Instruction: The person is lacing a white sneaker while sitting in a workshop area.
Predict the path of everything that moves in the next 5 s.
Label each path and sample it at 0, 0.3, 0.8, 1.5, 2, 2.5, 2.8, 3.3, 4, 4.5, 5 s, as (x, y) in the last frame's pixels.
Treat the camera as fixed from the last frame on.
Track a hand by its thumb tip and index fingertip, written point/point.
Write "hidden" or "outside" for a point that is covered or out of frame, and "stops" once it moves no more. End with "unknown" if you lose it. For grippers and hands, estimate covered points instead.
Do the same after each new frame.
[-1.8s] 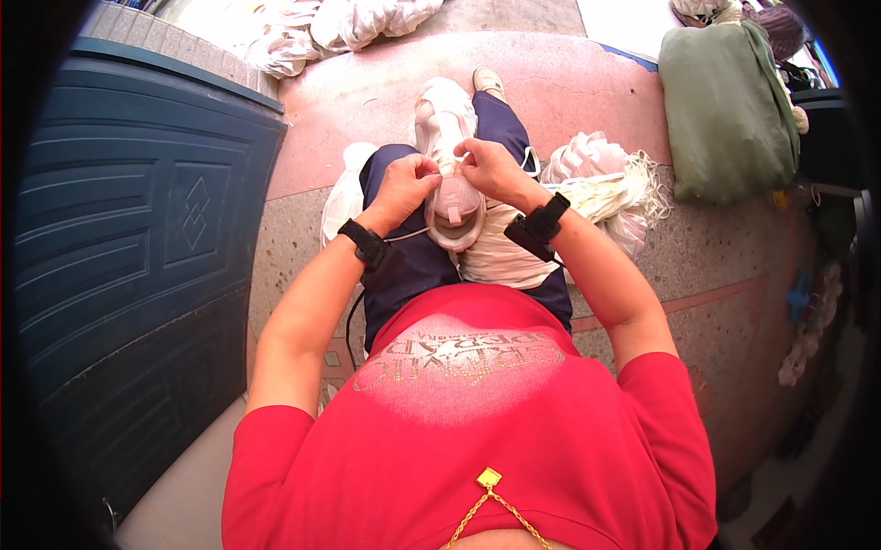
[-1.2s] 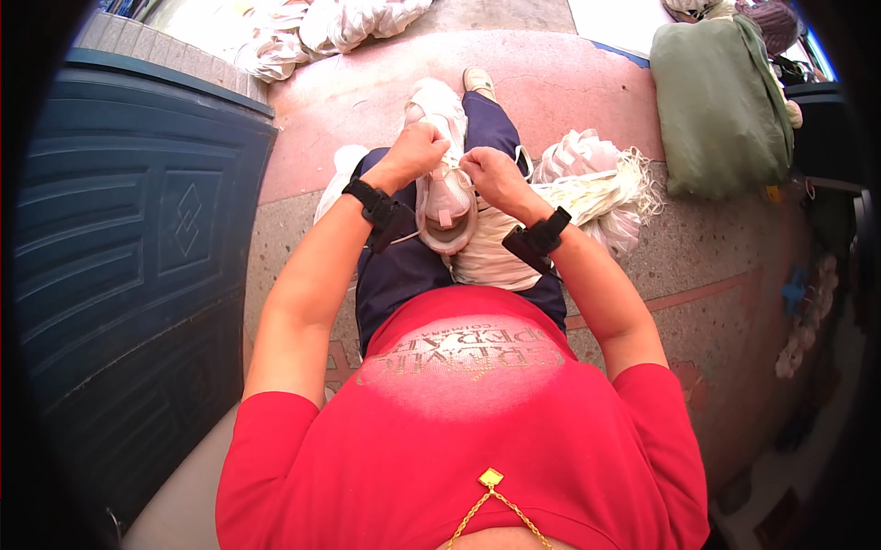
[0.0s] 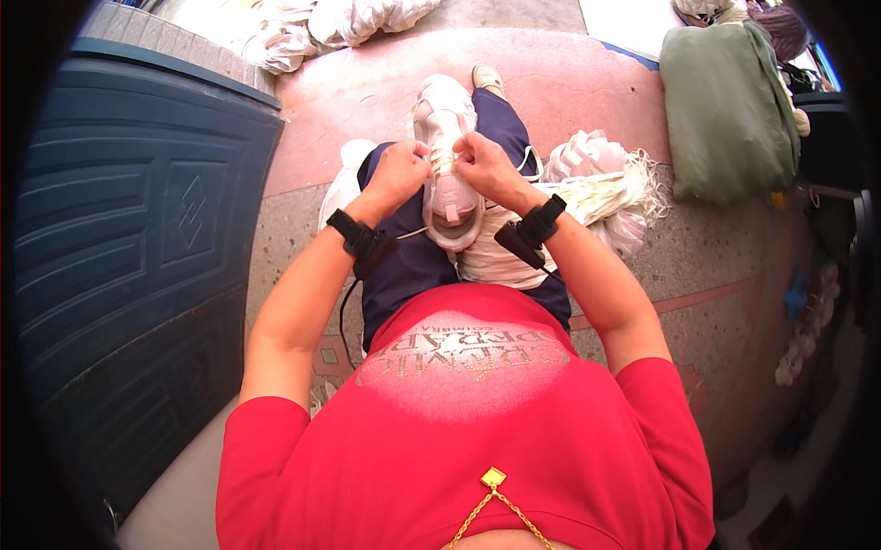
left hand: (430, 163)/(427, 154) (432, 177)/(430, 155) (438, 181)/(432, 155) (314, 198)/(319, 191) (177, 240)/(180, 234) (385, 177)/(383, 171) (433, 185)/(426, 184) (426, 184)/(417, 191) (425, 182)/(414, 195) (422, 182)/(418, 193) (436, 185)/(425, 188)
right hand: (461, 160)/(460, 151) (459, 163)/(455, 156) (455, 170)/(453, 158) (541, 110)/(535, 95) (689, 171)/(688, 162) (503, 174)/(501, 156) (490, 172)/(491, 169) (475, 158)/(473, 154) (502, 170)/(499, 165) (468, 183)/(457, 169) (464, 172)/(456, 164)

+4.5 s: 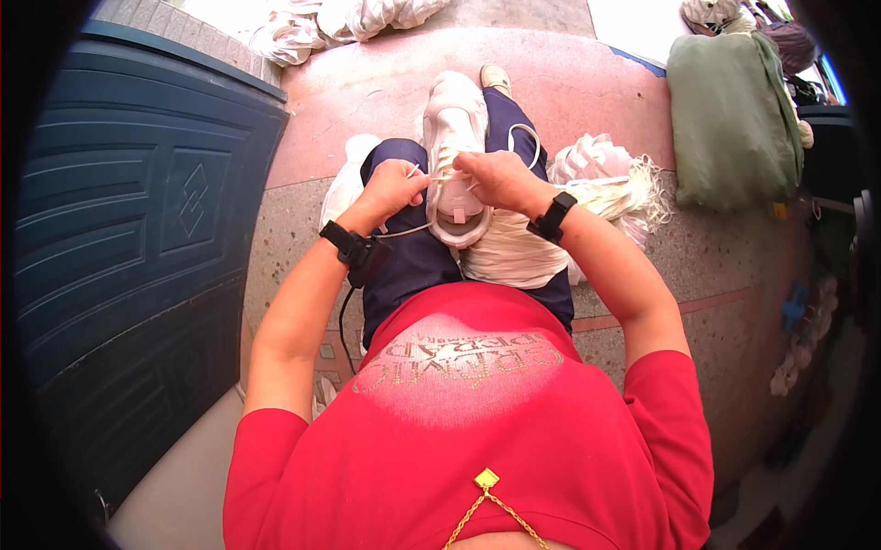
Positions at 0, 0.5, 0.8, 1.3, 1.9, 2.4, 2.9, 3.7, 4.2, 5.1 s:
cream flat shoelace: (446, 169) (452, 165) (454, 166) stops
left hand: (430, 178)/(425, 189) (443, 182)/(432, 185) (446, 181)/(433, 182) (415, 153)/(405, 162) (448, 171)/(440, 165) (452, 173)/(444, 165) (449, 173)/(443, 166) (444, 171)/(435, 162) (443, 159)/(436, 161) (272, 139)/(273, 143)
right hand: (476, 181)/(465, 167) (472, 170)/(464, 162) (472, 170)/(466, 160) (507, 172)/(500, 168) (502, 199)/(495, 192) (552, 164)/(550, 161) (486, 171)/(489, 169) (483, 173)/(500, 178) (486, 175)/(496, 179) (658, 162)/(648, 159)

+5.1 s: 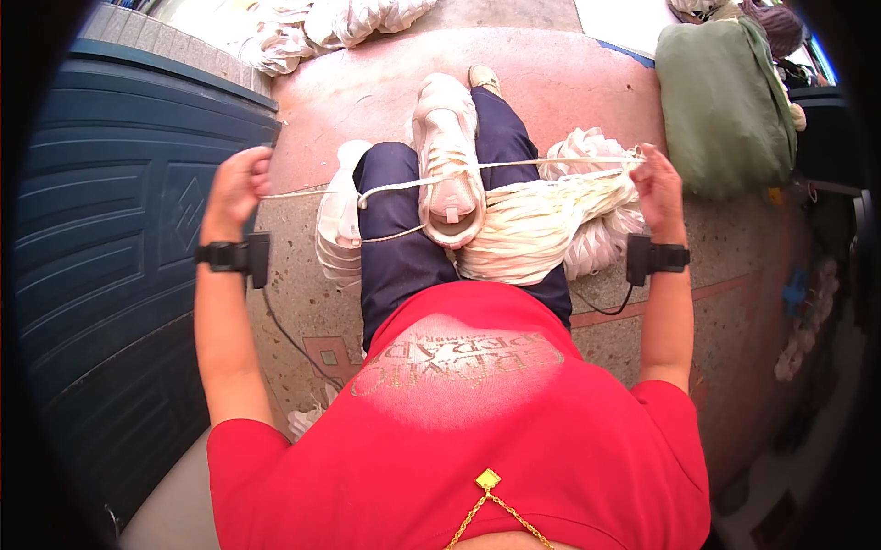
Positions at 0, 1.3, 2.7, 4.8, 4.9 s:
left hand: (263, 149)/(265, 153) (419, 179)/(414, 184) (434, 185)/(420, 184) (399, 165)/(403, 148) (402, 169)/(405, 152)
right hand: (648, 152)/(638, 149) (480, 179)/(481, 179) (475, 186)/(486, 185) (510, 104)/(501, 121) (553, 73)/(536, 82)

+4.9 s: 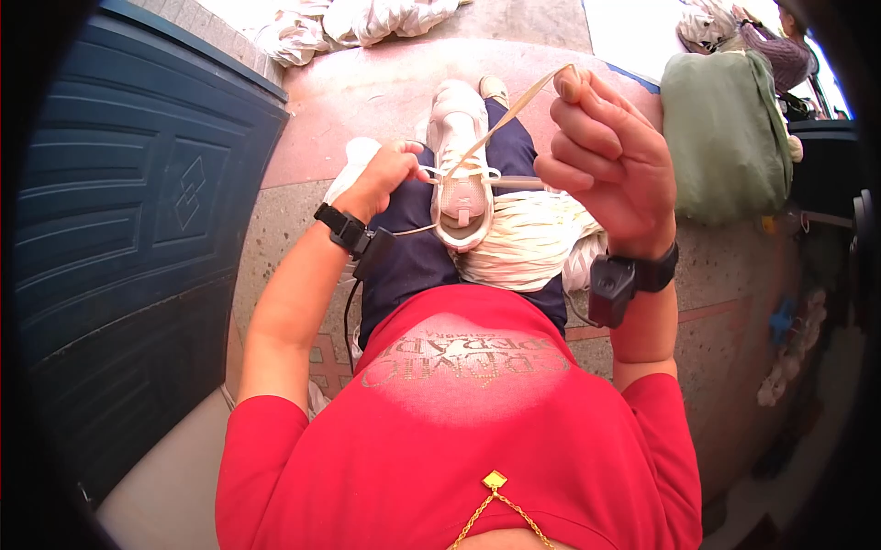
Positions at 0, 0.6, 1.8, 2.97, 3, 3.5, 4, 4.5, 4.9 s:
cream flat shoelace: (464, 164) (472, 142) (458, 169) (462, 174) (463, 173) (463, 161) stops
left hand: (417, 163)/(420, 147) (494, 188)/(501, 188) (425, 183)/(424, 189) (446, 189)/(442, 196) (448, 189)/(446, 198) (434, 183)/(434, 175) (453, 178)/(451, 177) (345, 160)/(340, 151) (344, 198)/(335, 193)
right hand: (591, 85)/(578, 90) (569, 55)/(519, 54) (485, 188)/(488, 185) (497, 191)/(494, 185) (497, 192)/(493, 185) (502, 180)/(496, 178) (487, 178)/(482, 172) (549, 151)/(549, 148) (544, 197)/(543, 194)

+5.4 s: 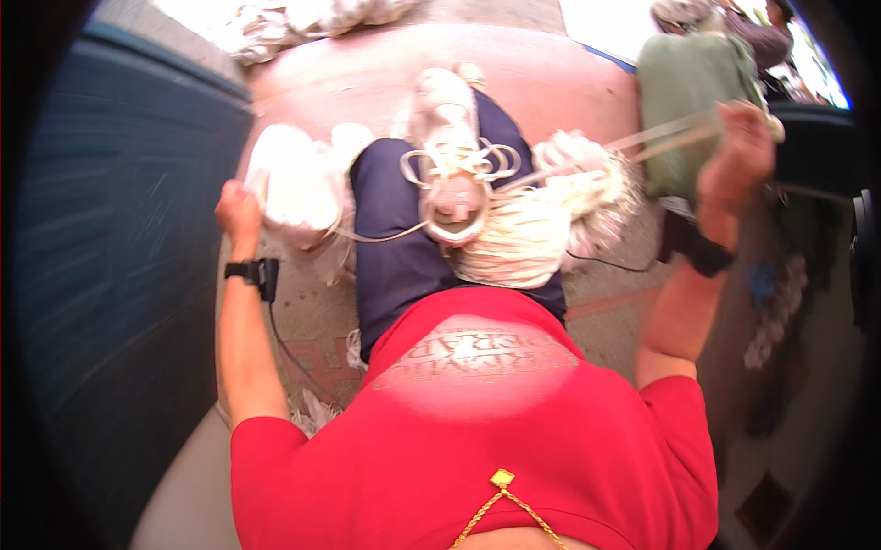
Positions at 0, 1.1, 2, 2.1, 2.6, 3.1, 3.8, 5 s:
white and pink sneaker: (293, 179) (463, 160) (470, 170) (475, 171) (470, 168) (453, 163) (470, 164) (462, 159)
cream flat shoelace: (633, 144) (530, 170) (546, 162) (546, 162) (560, 183) (558, 189) (573, 192) (572, 152)
left hand: (249, 188)/(245, 193) (337, 203)/(335, 198) (443, 207)/(449, 191) (443, 212)/(449, 196) (445, 241)/(459, 220) (454, 230)/(463, 217) (466, 232)/(467, 218) (453, 149)/(448, 141)
right hand: (741, 112)/(730, 105) (479, 209)/(466, 185) (549, 234)/(532, 239) (483, 247)/(481, 253) (482, 227)/(472, 211) (583, 164)/(567, 152) (517, 222)/(512, 217) (617, 77)/(601, 64)

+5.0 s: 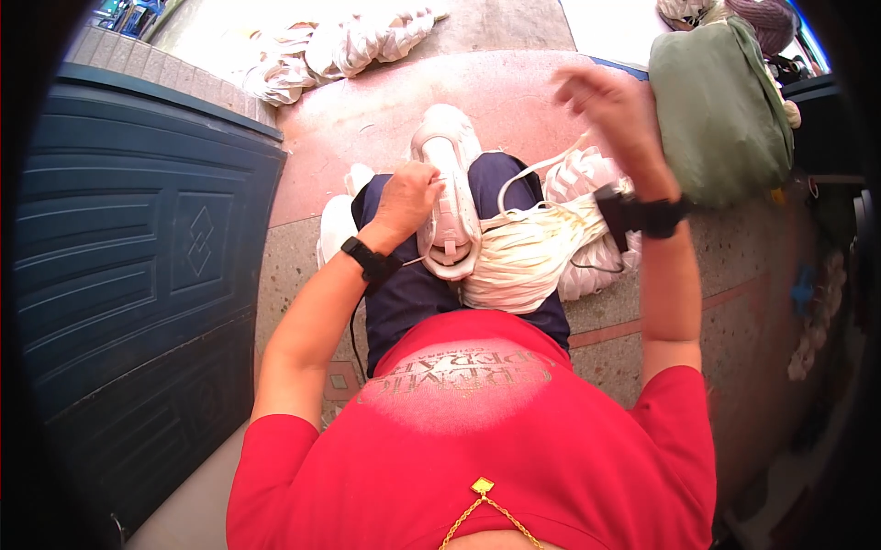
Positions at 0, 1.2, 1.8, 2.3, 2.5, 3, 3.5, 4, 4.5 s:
cream flat shoelace: (530, 172) (483, 155) (495, 155) (507, 169) (504, 170) (446, 175) (427, 193) (440, 179) (445, 173)
left hand: (438, 183)/(433, 176) (446, 176)/(441, 178) (436, 178)/(429, 171) (436, 183)/(429, 171) (436, 183)/(430, 170) (288, 162)/(287, 165) (113, 307)/(116, 301) (378, 199)/(382, 189) (422, 178)/(419, 177)
right hand: (569, 86)/(552, 77) (469, 168)/(471, 169) (463, 171)/(465, 172) (454, 176)/(453, 174) (451, 173)/(448, 165) (514, 184)/(516, 167) (790, 196)/(790, 193) (530, 177)/(525, 177) (469, 174)/(473, 177)

